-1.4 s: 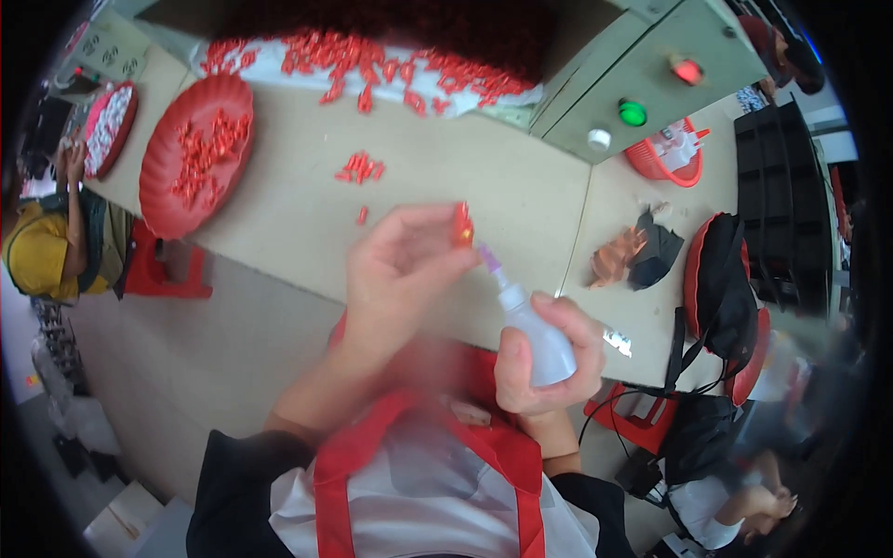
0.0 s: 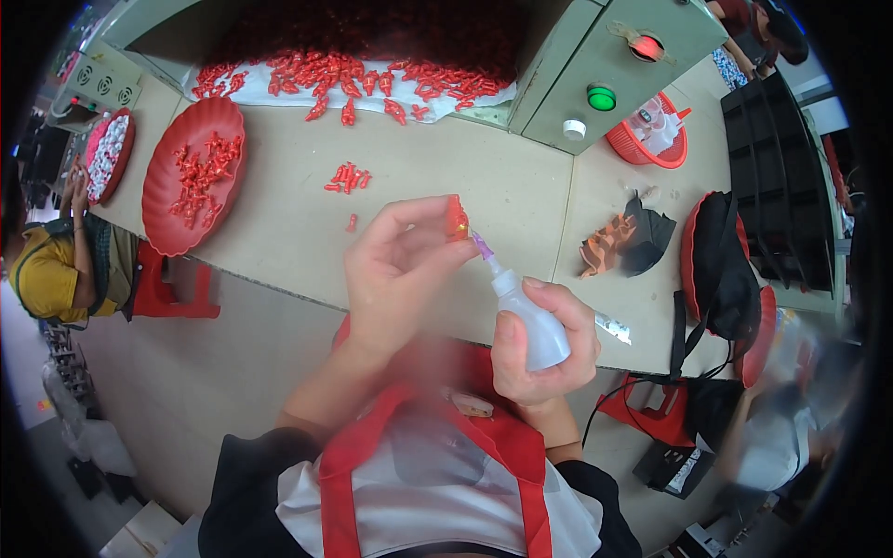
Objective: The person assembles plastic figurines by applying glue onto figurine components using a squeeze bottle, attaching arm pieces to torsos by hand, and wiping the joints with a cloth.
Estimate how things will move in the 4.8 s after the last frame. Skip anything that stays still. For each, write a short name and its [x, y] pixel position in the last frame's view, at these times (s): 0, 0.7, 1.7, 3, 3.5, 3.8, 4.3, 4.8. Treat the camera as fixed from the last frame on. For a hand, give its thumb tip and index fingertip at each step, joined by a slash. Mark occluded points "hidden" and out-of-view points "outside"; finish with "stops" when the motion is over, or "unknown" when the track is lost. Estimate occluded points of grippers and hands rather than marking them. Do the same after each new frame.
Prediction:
translucent glue squeeze bottle with purple nozzle: [530, 324] [526, 323] [527, 325] [441, 228] [472, 264] [501, 277] [526, 272] [511, 309]
red plastic figurine torso: hidden [456, 219] [454, 217] [265, 216] [386, 240] [423, 251] [442, 255] [445, 253]
small red figurine arm piece: hidden hidden hidden [407, 237] [411, 254] [441, 263] [458, 263] [461, 261]
right hand: [502, 318]/[536, 284] [494, 314]/[535, 282] [496, 313]/[534, 283] [419, 237]/[418, 226] [415, 268]/[423, 252] [441, 277]/[454, 266] [462, 274]/[472, 266] [469, 268]/[474, 261]

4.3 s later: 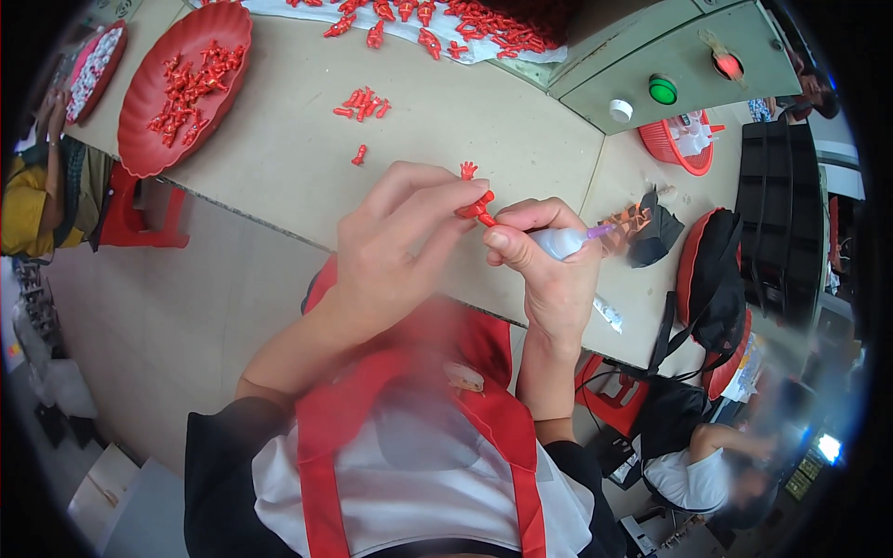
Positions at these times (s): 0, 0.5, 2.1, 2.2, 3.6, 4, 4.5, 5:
translucent glue squeeze bottle with purple nozzle: [561, 243] [536, 282] [550, 261] [550, 261] [626, 262] [636, 263] [537, 285] [566, 309]
red plastic figurine torso: [473, 206] [474, 205] [477, 231] [476, 232] [449, 220] [450, 212] hidden hidden
small red figurine arm piece: [487, 219] [492, 217] [494, 241] [493, 241] [428, 214] [429, 200] hidden hidden
orange and brown striped cloth: [625, 225] [625, 225] [625, 225] [625, 225] [625, 225] [595, 221] [475, 241] [510, 253]
left hand: [456, 214]/[475, 181] [459, 224]/[476, 183] [460, 247]/[481, 210] [459, 250]/[483, 211] [408, 212]/[457, 202] [407, 193]/[455, 191] [466, 237]/[496, 221] [499, 283]/[516, 269]
right hand: [492, 233]/[501, 225] [497, 226]/[509, 220] [492, 258]/[513, 246] [491, 258]/[513, 247] [574, 236]/[601, 227] [606, 227]/[605, 227] [495, 275]/[490, 240] [536, 296]/[529, 279]

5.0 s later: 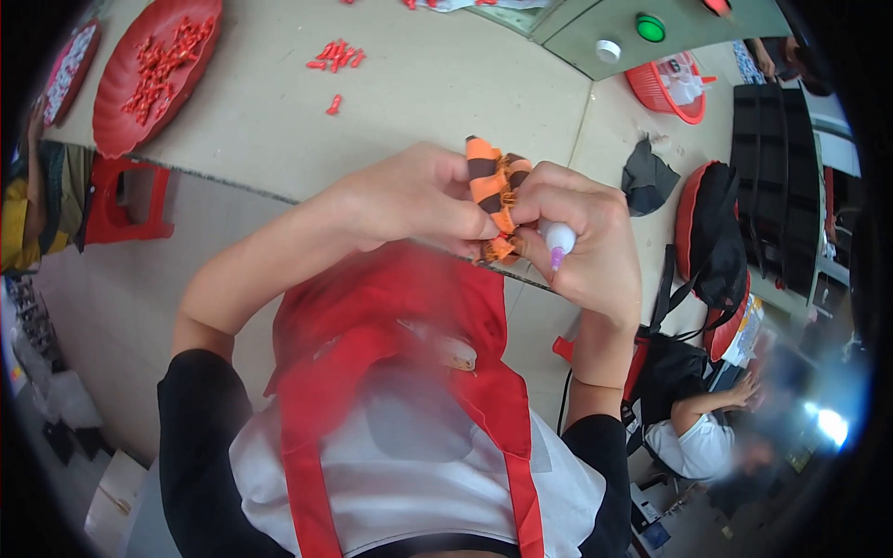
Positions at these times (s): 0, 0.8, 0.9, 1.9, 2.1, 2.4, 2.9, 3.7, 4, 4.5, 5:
translucent glue squeeze bottle with purple nozzle: [560, 239] [663, 250] [658, 245] [648, 242] stops
red plastic figurine torso: hidden [557, 173] [563, 186] [544, 173] [583, 142] [635, 261] [562, 323] [551, 214] [546, 200] [547, 211] [548, 238]
small red figurine arm piece: hidden [542, 151] [550, 164] [596, 215] [606, 227] [621, 247] [540, 307] [568, 235] [564, 214] [562, 224] [555, 257]
orange and brown striped cloth: [493, 193] [614, 134] stops
left hand: [484, 227]/[502, 213] [519, 138]/[571, 155] [529, 151]/[579, 168] [524, 134]/[558, 146] [552, 117]/[590, 128] [598, 244]/[651, 238] [512, 305]/[591, 299] [524, 239]/[561, 196] [522, 214]/[553, 185] [525, 221]/[557, 192] [542, 266]/[554, 219]
right hand: [525, 239]/[516, 218] [646, 211]/[652, 209] [644, 211]/[649, 213] [529, 208]/[525, 214] [506, 237]/[505, 242] [568, 316]/[565, 308] [598, 403]/[619, 410] [574, 249]/[588, 238] [571, 226]/[583, 214] [570, 234]/[580, 221] [556, 275]/[570, 257]

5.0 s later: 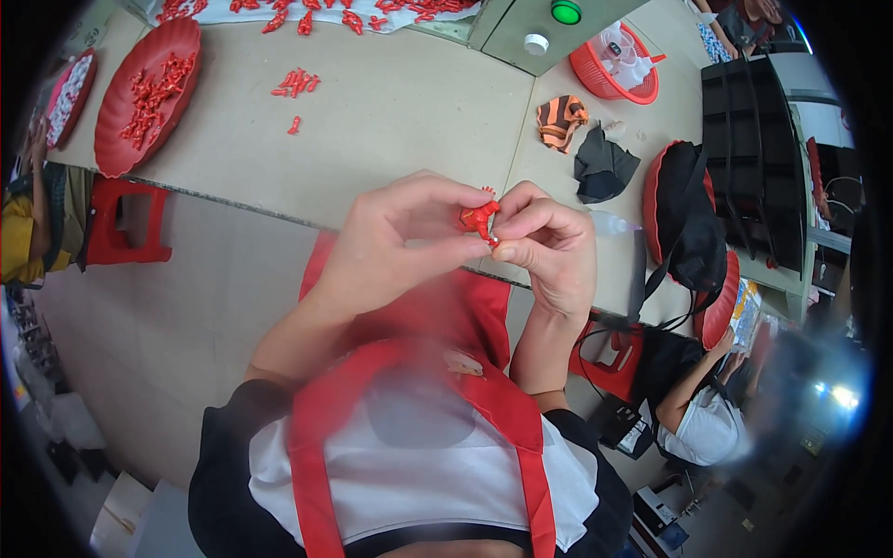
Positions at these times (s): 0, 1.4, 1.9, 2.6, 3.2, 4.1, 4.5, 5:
red plastic figurine torso: [479, 218] [463, 231] [461, 230] [469, 239] [463, 229] [473, 210] stops
small red figurine arm piece: [487, 236] hidden [444, 215] [451, 225] [444, 217] [485, 228] stops
orange and brown striped cloth: [561, 123] [479, 232] [542, 210] [553, 161] stops
left hand: [474, 244]/[482, 200] [460, 239]/[477, 211] [424, 206]/[472, 213] [431, 209]/[482, 220] [424, 202]/[475, 213] [465, 232]/[473, 199] [449, 225]/[458, 198] [449, 223]/[455, 201]
right hand: [492, 254]/[501, 234] [488, 255]/[480, 227] [539, 240]/[556, 219] [474, 286]/[502, 226] [471, 278]/[499, 216] [491, 242]/[497, 225] [494, 237]/[501, 222] [486, 239]/[493, 227]

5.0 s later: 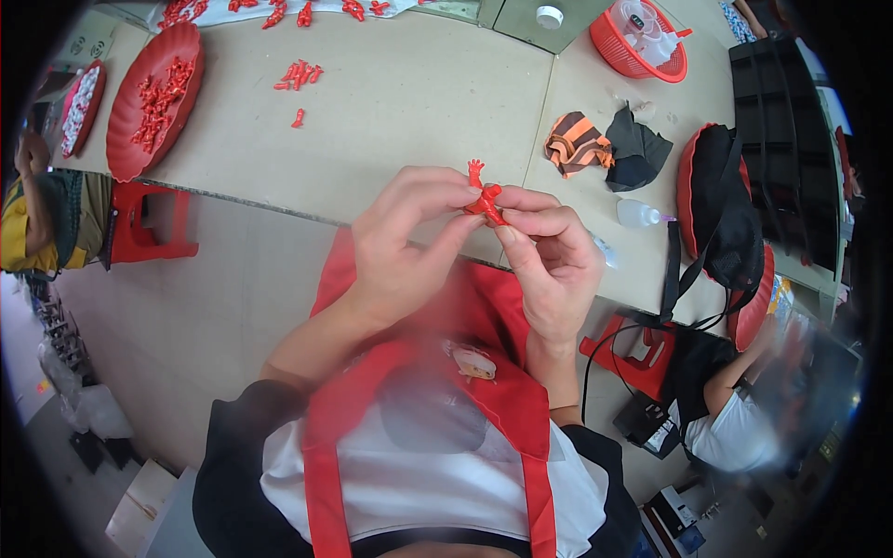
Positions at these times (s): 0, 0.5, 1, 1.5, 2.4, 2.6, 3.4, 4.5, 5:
red plastic figurine torso: [484, 202] [482, 197] [483, 197] [490, 216] [475, 216] [468, 220] [460, 192] [451, 184] [448, 172]
small red figurine arm piece: [497, 219] [494, 213] [496, 213] [499, 235] [484, 236] [475, 224] [441, 180] [432, 174] [430, 162]
orange and brown striped cloth: [578, 145] [578, 145] [578, 145] [578, 145] [532, 188] [490, 221] [539, 151] stops
left hand: [462, 215]/[466, 190] [470, 209]/[469, 189] [477, 213]/[477, 179] [490, 242]/[494, 199] [475, 246]/[481, 202] [475, 243]/[482, 206] [417, 170]/[470, 176] [424, 162]/[460, 172] [420, 156]/[451, 171]
right hand: [502, 232]/[509, 219] [499, 228]/[505, 215] [502, 228]/[509, 215] [506, 247]/[517, 232] [548, 194]/[550, 184] [509, 240]/[495, 220] [582, 179]/[589, 150] [533, 198]/[534, 186] [531, 202]/[531, 190]

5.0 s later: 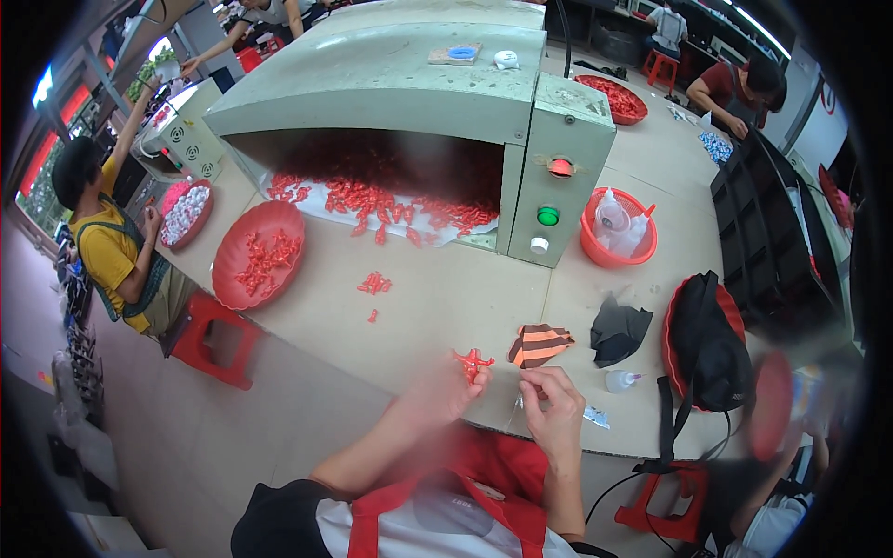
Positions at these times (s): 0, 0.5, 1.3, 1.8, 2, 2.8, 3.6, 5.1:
translucent glue squeeze bottle with purple nozzle: [619, 379] [619, 379] [619, 379] [619, 379] [619, 379] [628, 384] [528, 380] [531, 423]
red plastic figurine torso: [472, 364] [468, 365] [464, 350] [373, 289] [267, 248] hidden hidden hidden
red plastic figurine torso: hidden hidden hidden hidden hidden [352, 166] [473, 360] hidden
left hand: [453, 352]/[473, 364] [450, 354]/[471, 362] [432, 339]/[469, 337] [372, 299]/[372, 285] [278, 251]/[266, 242] [348, 176]/[351, 174] [459, 366]/[479, 352] unknown
right hand: [531, 383]/[530, 375] [531, 387]/[532, 378] [530, 389]/[530, 382] [613, 396]/[618, 386] [652, 396]/[671, 387] [626, 380]/[636, 367] [514, 397]/[532, 368] [509, 417]/[535, 395]

